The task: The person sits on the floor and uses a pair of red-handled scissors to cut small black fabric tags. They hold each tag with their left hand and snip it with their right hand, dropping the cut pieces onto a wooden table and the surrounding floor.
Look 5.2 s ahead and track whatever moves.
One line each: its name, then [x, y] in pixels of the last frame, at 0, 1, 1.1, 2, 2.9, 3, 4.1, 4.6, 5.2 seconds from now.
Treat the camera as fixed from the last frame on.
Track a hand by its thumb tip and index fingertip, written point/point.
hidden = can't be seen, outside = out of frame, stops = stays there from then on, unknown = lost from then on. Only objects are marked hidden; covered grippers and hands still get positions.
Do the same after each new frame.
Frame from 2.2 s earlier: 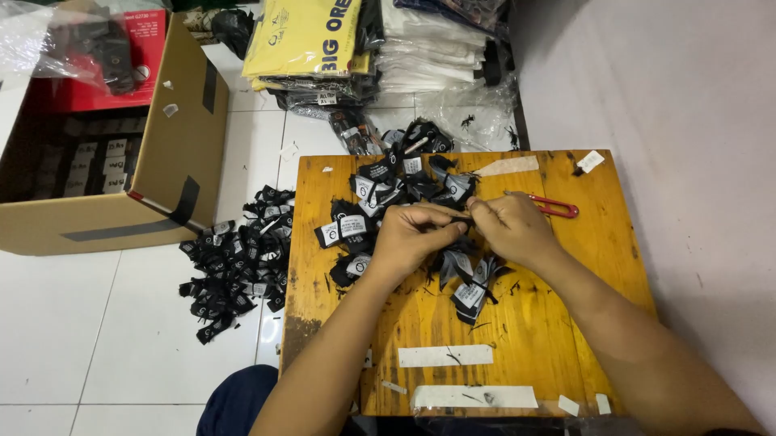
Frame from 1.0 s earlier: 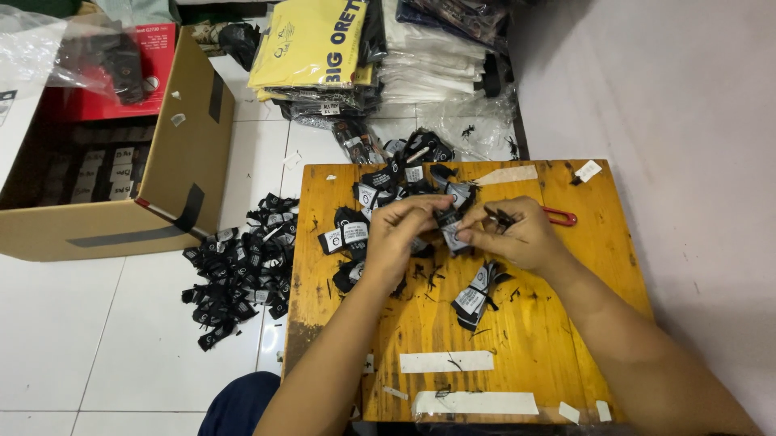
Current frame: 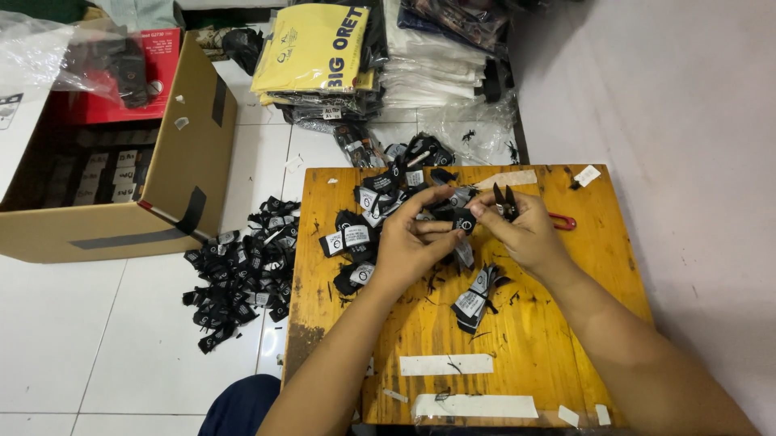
bundle of black fabric tags: [462, 230] [463, 232] [462, 230] [451, 252] [446, 253] [446, 253] [453, 237] [433, 231] [446, 217]
black thread snips: [506, 203] [514, 194] [513, 194] [502, 212] [473, 226] [473, 226] [473, 208] [490, 218] [481, 212]
left hand: [462, 237]/[447, 187] [461, 239]/[448, 188] [458, 234]/[442, 185] [464, 236]/[463, 226] [461, 231]/[460, 220] [462, 232]/[462, 221] [444, 217]/[442, 206] [422, 196]/[425, 196] [438, 225]/[427, 183]
right hand: [467, 202]/[466, 200] [487, 193]/[480, 198] [489, 192]/[480, 200] [459, 222]/[460, 210] [475, 207]/[487, 253] [476, 208]/[489, 253] [487, 213]/[477, 229] [451, 239]/[448, 216] [461, 234]/[462, 236]

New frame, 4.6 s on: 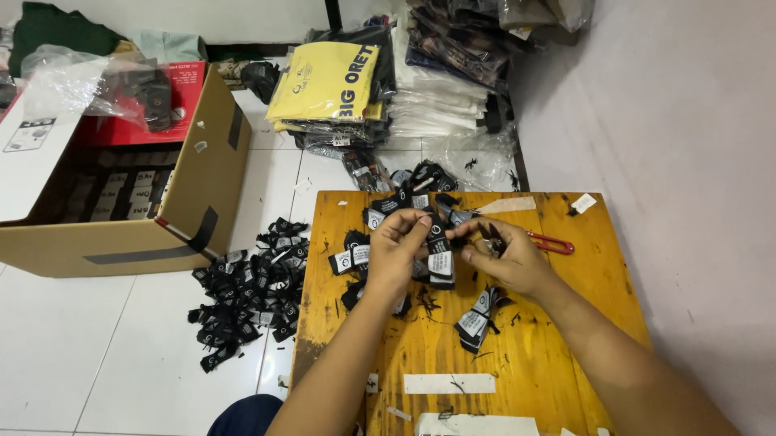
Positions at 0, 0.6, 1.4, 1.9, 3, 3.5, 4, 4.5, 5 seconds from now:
bundle of black fabric tags: [439, 249] [451, 237] [455, 235] [461, 238] [462, 248] [461, 247] [464, 255] [475, 258] [477, 267]
black thread snips: [492, 239] [483, 233] [493, 235] [517, 224] [520, 239] [508, 242] [505, 246] [514, 232] [559, 187]
left hand: [429, 217]/[432, 217] [444, 243]/[434, 205] [446, 233]/[428, 202] [449, 246]/[455, 224] [465, 248]/[462, 250] [447, 235]/[451, 213] [448, 236]/[454, 225] [474, 255]/[466, 236] [476, 264]/[469, 244]
right hand: [455, 258]/[453, 236] [465, 253]/[466, 256] [458, 242]/[461, 242] [481, 237]/[480, 227] [472, 245]/[479, 233] [469, 237]/[469, 233] [470, 241]/[470, 241] [479, 228]/[479, 223] [550, 190]/[554, 196]

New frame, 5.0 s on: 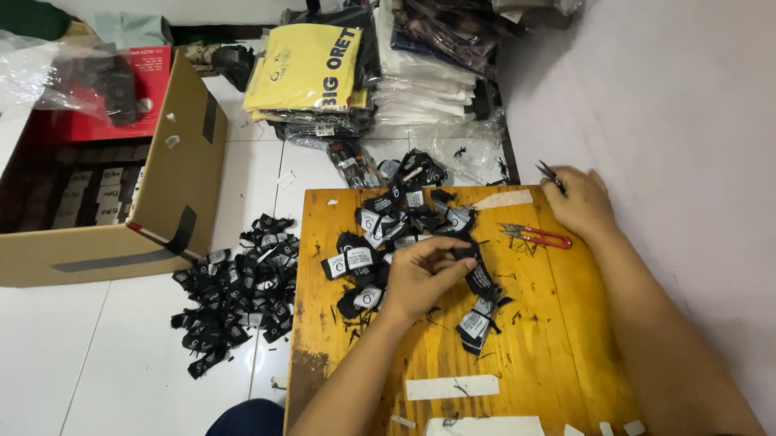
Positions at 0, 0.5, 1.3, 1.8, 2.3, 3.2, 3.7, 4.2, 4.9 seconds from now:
bundle of black fabric tags: [477, 268] [463, 276] [431, 311] [395, 363] [382, 372] [392, 388] [395, 384] [395, 383] [390, 371]
black thread snips: [553, 178] [549, 185] [510, 255] [436, 328] [440, 348] [455, 386] [452, 387] [458, 368] [475, 309]
small yellow wooden table: [468, 310] [461, 318] [442, 314] stops
left hand: [476, 265]/[468, 244] [464, 272]/[458, 251] [442, 312]/[442, 291] [402, 362]/[400, 351] [391, 372]/[380, 356] [398, 390]/[384, 376] [395, 391]/[376, 371] [403, 393]/[394, 384] [387, 378]/[382, 371]
right hand: [544, 181]/[547, 186] [547, 197]/[555, 199] [474, 258]/[472, 260] [404, 362]/[441, 339] [391, 360]/[439, 366] [398, 396]/[449, 401] [398, 400]/[446, 398] [406, 392]/[455, 392] [425, 321]/[466, 334]

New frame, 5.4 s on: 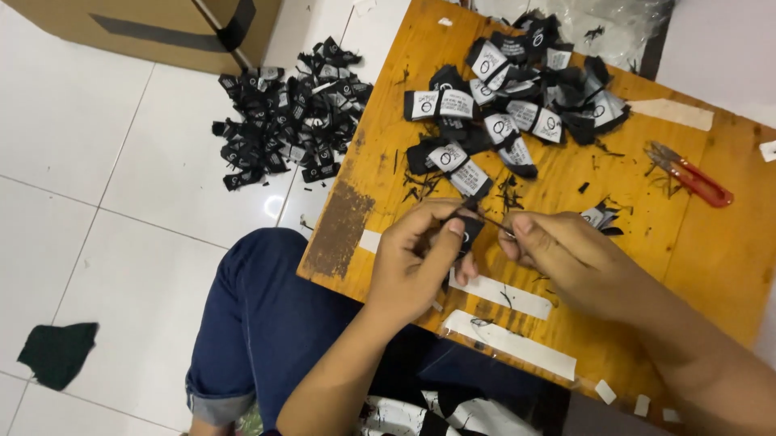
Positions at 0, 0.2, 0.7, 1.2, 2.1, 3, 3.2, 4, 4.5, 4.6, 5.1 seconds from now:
bundle of black fabric tags: [466, 234] [462, 237] [456, 240] [453, 237] [450, 238] [450, 237] [450, 238] [455, 240] stops
black thread snips: [501, 228] [501, 232] [499, 238] [498, 238] [493, 239] stops
left hand: [461, 226]/[476, 220] [477, 237]/[478, 232] [484, 247]/[472, 241] [475, 237]/[476, 234] [475, 238]/[472, 240] [473, 238]/[473, 240] [474, 236]/[474, 239] [480, 241]/[472, 244] [480, 241]/[472, 244] [480, 241]/[472, 244] [485, 244]/[478, 247]
right hand: [514, 220]/[514, 271] [514, 224]/[523, 274] [510, 230]/[544, 278] [506, 226]/[537, 277] [502, 228]/[530, 277] [502, 228]/[529, 277] [502, 228]/[528, 279] stops

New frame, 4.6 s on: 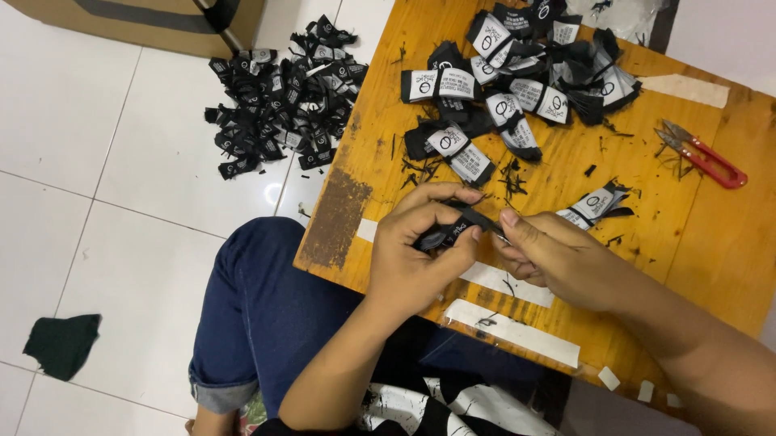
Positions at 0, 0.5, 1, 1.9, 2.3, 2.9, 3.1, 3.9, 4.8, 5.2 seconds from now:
bundle of black fabric tags: [451, 229] [454, 230] [455, 230] [461, 234] [462, 235] [478, 219] [478, 231] [482, 232] [481, 231] [490, 250]
black thread snips: [492, 228] [491, 228] [491, 228] [495, 232] [495, 232] [573, 203] [564, 245] [574, 224] [557, 236] [566, 231]
left hand: [478, 228]/[470, 232] [484, 231]/[476, 235] [483, 231]/[475, 235] [491, 238]/[483, 242] [490, 239]/[482, 243] [473, 228]/[488, 217] [476, 236]/[493, 201] [472, 230]/[469, 171] [448, 213]/[476, 184] [503, 247]/[507, 226]
right hand: [507, 208]/[528, 272] [502, 207]/[527, 273] [503, 207]/[526, 275] [501, 207]/[527, 267] [504, 206]/[526, 270] [502, 234]/[507, 202] [498, 243]/[491, 230] [499, 235]/[505, 216] [494, 226]/[495, 225] [502, 241]/[505, 229]

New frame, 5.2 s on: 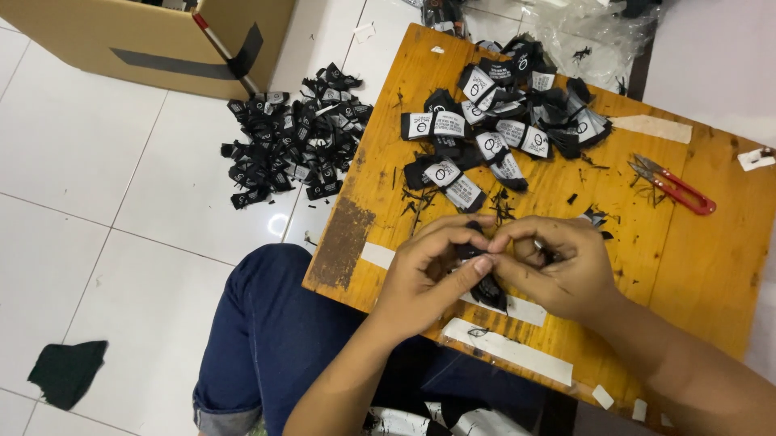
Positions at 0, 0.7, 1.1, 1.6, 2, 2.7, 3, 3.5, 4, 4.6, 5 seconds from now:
bundle of black fabric tags: [479, 268] [457, 262] [457, 263] [458, 258] stops
black thread snips: [544, 251] [544, 233] [535, 234] [578, 193] [490, 245] stops
left hand: [489, 264]/[492, 246] [481, 264]/[480, 259] [485, 266]/[484, 258] [478, 257]/[483, 256] [472, 253]/[477, 244] [472, 253]/[479, 250] [472, 252]/[477, 251] stops
right hand: [490, 260]/[492, 249] [497, 253]/[492, 235] [489, 252]/[480, 253] [584, 196]/[530, 194] [496, 238]/[518, 283] [494, 239]/[525, 282] stops

